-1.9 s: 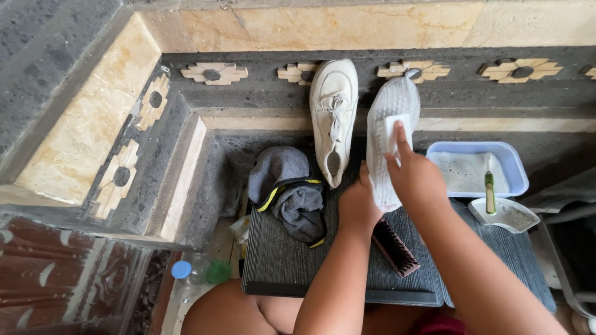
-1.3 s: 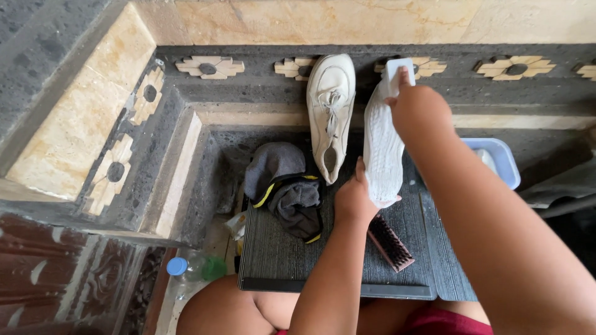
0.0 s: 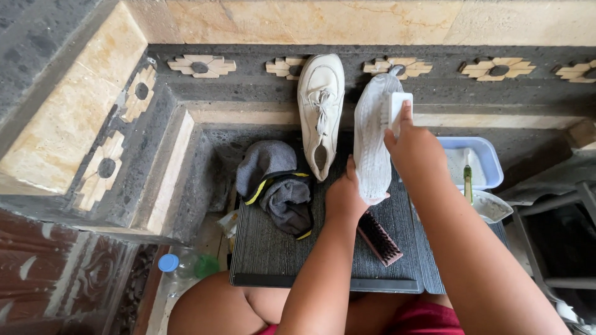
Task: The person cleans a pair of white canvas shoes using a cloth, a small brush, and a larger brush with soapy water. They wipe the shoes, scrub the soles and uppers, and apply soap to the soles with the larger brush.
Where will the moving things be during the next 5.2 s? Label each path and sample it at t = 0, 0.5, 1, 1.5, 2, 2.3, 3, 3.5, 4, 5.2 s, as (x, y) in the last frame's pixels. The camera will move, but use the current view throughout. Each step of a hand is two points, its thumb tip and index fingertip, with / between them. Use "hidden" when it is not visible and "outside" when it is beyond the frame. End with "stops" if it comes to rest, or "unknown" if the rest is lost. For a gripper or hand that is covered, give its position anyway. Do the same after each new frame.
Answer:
white long-handled scrub brush: (399, 111) (386, 141) (370, 187) (358, 161) (383, 85) (376, 91) (367, 174) (381, 169) (394, 76) (371, 194)
left hand: (378, 198)/(348, 156) (371, 195)/(348, 154) (356, 196)/(341, 155) (348, 190)/(334, 154) (363, 198)/(338, 151) (384, 203)/(340, 156) (345, 195)/(342, 148) (342, 203)/(344, 149) (387, 200)/(348, 147) (349, 202)/(347, 149)
right hand: (390, 132)/(409, 108) (378, 162)/(397, 136) (363, 210)/(382, 181) (354, 182)/(368, 154) (372, 113)/(391, 87) (370, 114)/(384, 82) (361, 198)/(375, 170) (371, 192)/(388, 166) (383, 98)/(404, 65) (368, 217)/(381, 188)

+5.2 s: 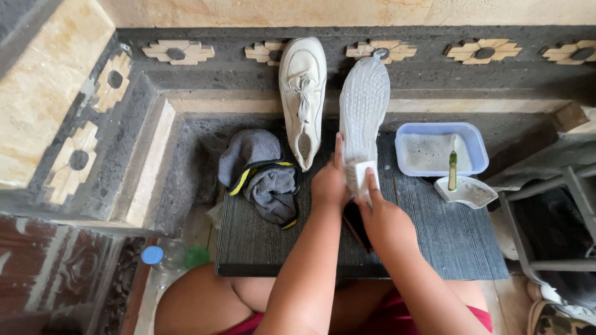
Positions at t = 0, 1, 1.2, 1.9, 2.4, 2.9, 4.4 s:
white canvas shoe with soapy ridged sole: (361, 123) (354, 123) (354, 121) (360, 115) (362, 123) (358, 114) (355, 111)
white long-handled scrub brush: (362, 179) (371, 75) (367, 116) (364, 154) (380, 68) (350, 151) (358, 132)
left hand: (341, 187)/(338, 134) (373, 185)/(334, 132) (352, 179)/(336, 133) (341, 180)/(334, 131) (355, 180)/(342, 129) (341, 171)/(332, 129) (356, 178)/(331, 129)
right hand: (360, 201)/(373, 172) (356, 105)/(373, 72) (360, 138)/(372, 112) (357, 176)/(371, 147) (366, 92)/(381, 60) (349, 175)/(358, 146) (349, 151)/(364, 124)

